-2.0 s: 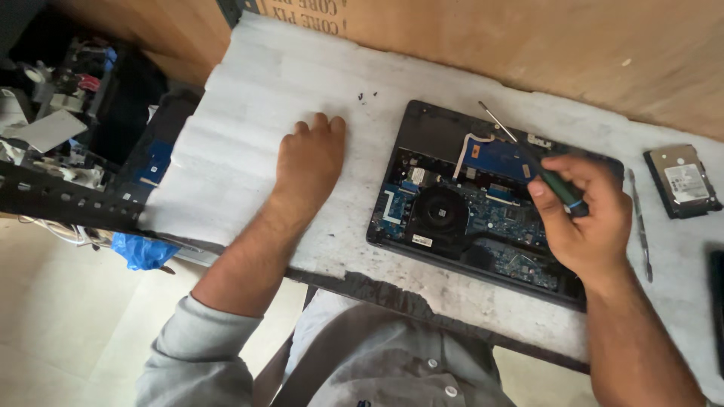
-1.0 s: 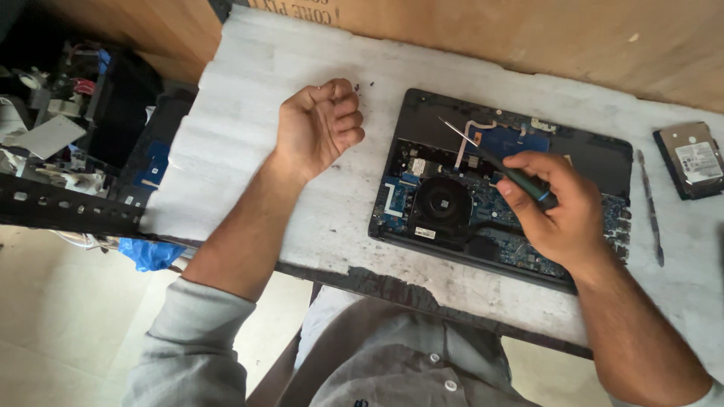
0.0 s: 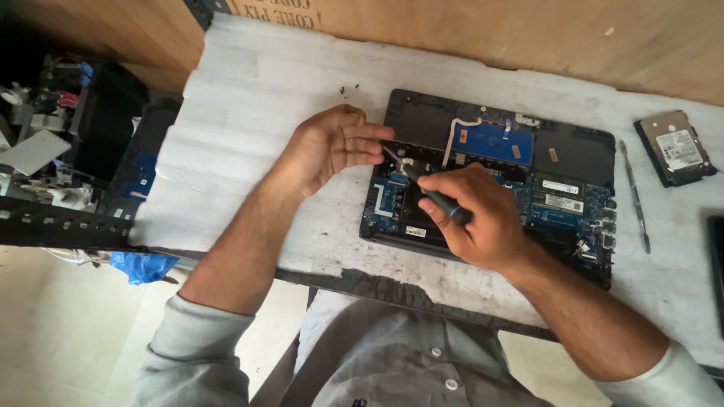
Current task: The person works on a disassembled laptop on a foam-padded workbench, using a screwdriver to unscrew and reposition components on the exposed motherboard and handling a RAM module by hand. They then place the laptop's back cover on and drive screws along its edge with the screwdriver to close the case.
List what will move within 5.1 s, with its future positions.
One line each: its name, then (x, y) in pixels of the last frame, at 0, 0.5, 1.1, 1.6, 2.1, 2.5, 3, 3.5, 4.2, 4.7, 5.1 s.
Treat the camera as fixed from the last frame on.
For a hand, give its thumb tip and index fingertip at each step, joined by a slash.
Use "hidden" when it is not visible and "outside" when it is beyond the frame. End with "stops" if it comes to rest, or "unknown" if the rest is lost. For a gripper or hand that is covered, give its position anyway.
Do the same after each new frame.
green and black screwdriver: (428, 191) (413, 195) (432, 182) (446, 178) (444, 180) (445, 180) (450, 179) (457, 165) (441, 148) (430, 149) (424, 154)
left hand: (354, 113)/(361, 121) (364, 116)/(375, 125) (343, 117)/(355, 111) (370, 123)/(382, 141) (370, 128)/(377, 144) (373, 135)/(381, 143) (371, 134)/(375, 140) (367, 137)/(380, 134) (382, 187)/(371, 162) stops
right hand: (421, 205)/(426, 185) (410, 211)/(412, 193) (433, 199)/(437, 180) (446, 194)/(451, 174) (448, 196)/(452, 178) (448, 196)/(453, 178) (454, 198)/(458, 175) (469, 184)/(470, 161) (445, 156)/(487, 91) (423, 157)/(441, 107) (417, 164)/(429, 118)

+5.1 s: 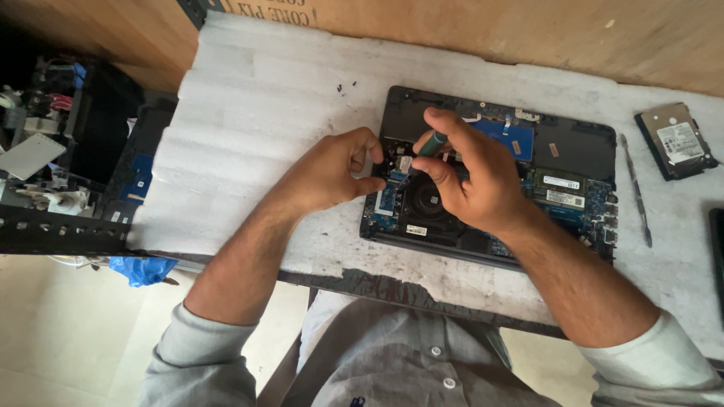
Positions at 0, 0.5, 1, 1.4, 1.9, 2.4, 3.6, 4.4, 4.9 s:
green and black screwdriver: (425, 151) (419, 156) (409, 162) (409, 162) (414, 164) (410, 161) (415, 162) (446, 146) (438, 145)
left hand: (381, 190)/(373, 166) (382, 190)/(375, 166) (379, 188)/(377, 167) (340, 140)/(350, 126) (339, 118)/(345, 113) (350, 110)/(355, 142) (384, 165)/(390, 161) (389, 170)/(388, 163) (390, 176)/(389, 168)
right hand: (418, 161)/(430, 116) (409, 169)/(419, 125) (399, 181)/(406, 135) (404, 181)/(405, 129) (400, 184)/(413, 132) (401, 182)/(408, 132) (396, 180)/(414, 130) (424, 156)/(488, 116) (415, 164)/(468, 109)

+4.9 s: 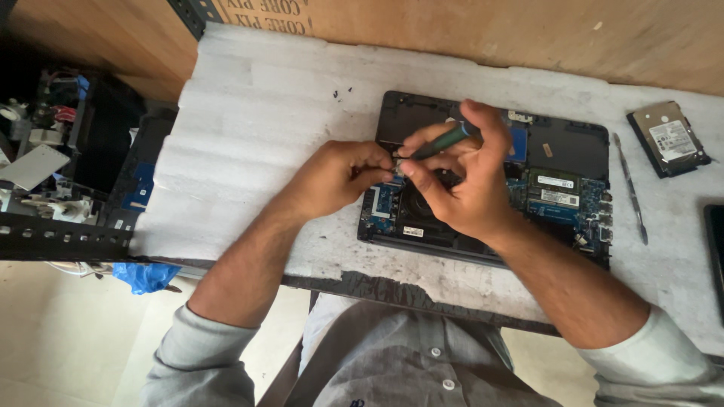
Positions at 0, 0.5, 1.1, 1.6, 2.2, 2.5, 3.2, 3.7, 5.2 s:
green and black screwdriver: (433, 147) (431, 161) (409, 189) (396, 202) (393, 204) (392, 200) (395, 181) (389, 203) (434, 149)
left hand: (388, 179)/(386, 171) (373, 194)/(370, 156) (371, 211)/(377, 164) (367, 213)/(378, 165) (365, 214)/(380, 168) (367, 214)/(381, 171) (388, 212)/(399, 164) (371, 209)/(382, 157) (375, 193)/(379, 150)
right hand: (412, 166)/(460, 111) (418, 178)/(462, 112) (398, 212)/(408, 156) (381, 222)/(385, 178) (386, 226)/(382, 185) (386, 221)/(381, 180) (399, 202)/(393, 157) (381, 220)/(374, 182) (415, 163)/(456, 105)

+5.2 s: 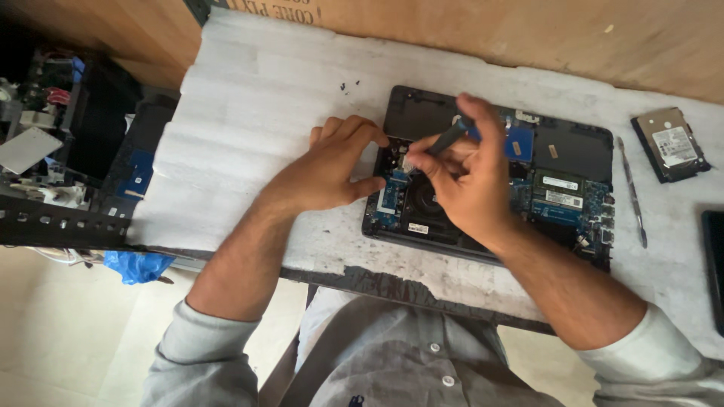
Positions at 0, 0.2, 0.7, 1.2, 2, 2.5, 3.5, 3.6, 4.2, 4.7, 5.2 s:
green and black screwdriver: (439, 145) (434, 153) (428, 162) (414, 164) (479, 134) (423, 166) stops
left hand: (378, 187)/(383, 145) (378, 188)/(383, 144) (378, 190)/(382, 142) (376, 190)/(381, 143) (389, 180)/(385, 157) (390, 176)/(381, 170) (380, 199)/(396, 187) (387, 196)/(394, 185) (392, 190)/(390, 186) (393, 184)/(389, 179) (397, 184)/(396, 172)
right hand: (419, 159)/(464, 102) (411, 169)/(451, 115) (409, 176)/(441, 126) (407, 181)/(414, 135) (450, 141)/(465, 93) (406, 178)/(412, 166) stops

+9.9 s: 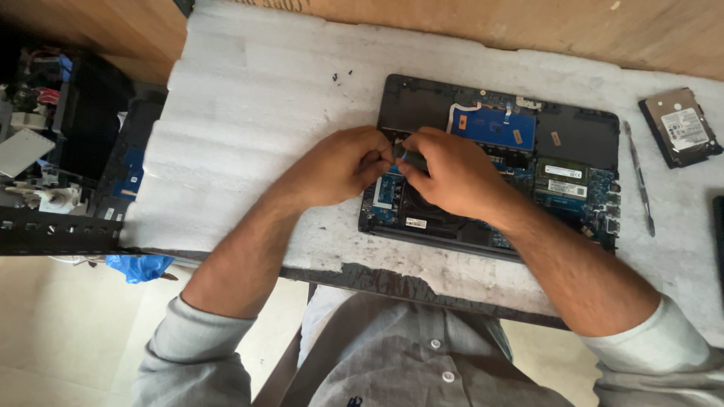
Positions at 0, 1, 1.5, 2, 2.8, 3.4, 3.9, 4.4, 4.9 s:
green and black screwdriver: (413, 159) (418, 167) (415, 160) (419, 168) (425, 164) (419, 157) (449, 132) (596, 120) (713, 139)
left hand: (384, 169)/(382, 160) (384, 169)/(384, 161) (383, 170)/(385, 163) (382, 169)/(387, 164) (385, 171)/(395, 167) (387, 170)/(394, 166) (390, 173)/(387, 159) (386, 143)/(378, 133) (397, 146)/(380, 126)
right hand: (401, 168)/(408, 153) (407, 175)/(416, 163) (403, 172)/(410, 160) (407, 179)/(404, 165) (416, 177)/(414, 164) (400, 170)/(414, 162) (418, 137)/(430, 134) (548, 102)/(537, 128) (682, 108)/(652, 139)

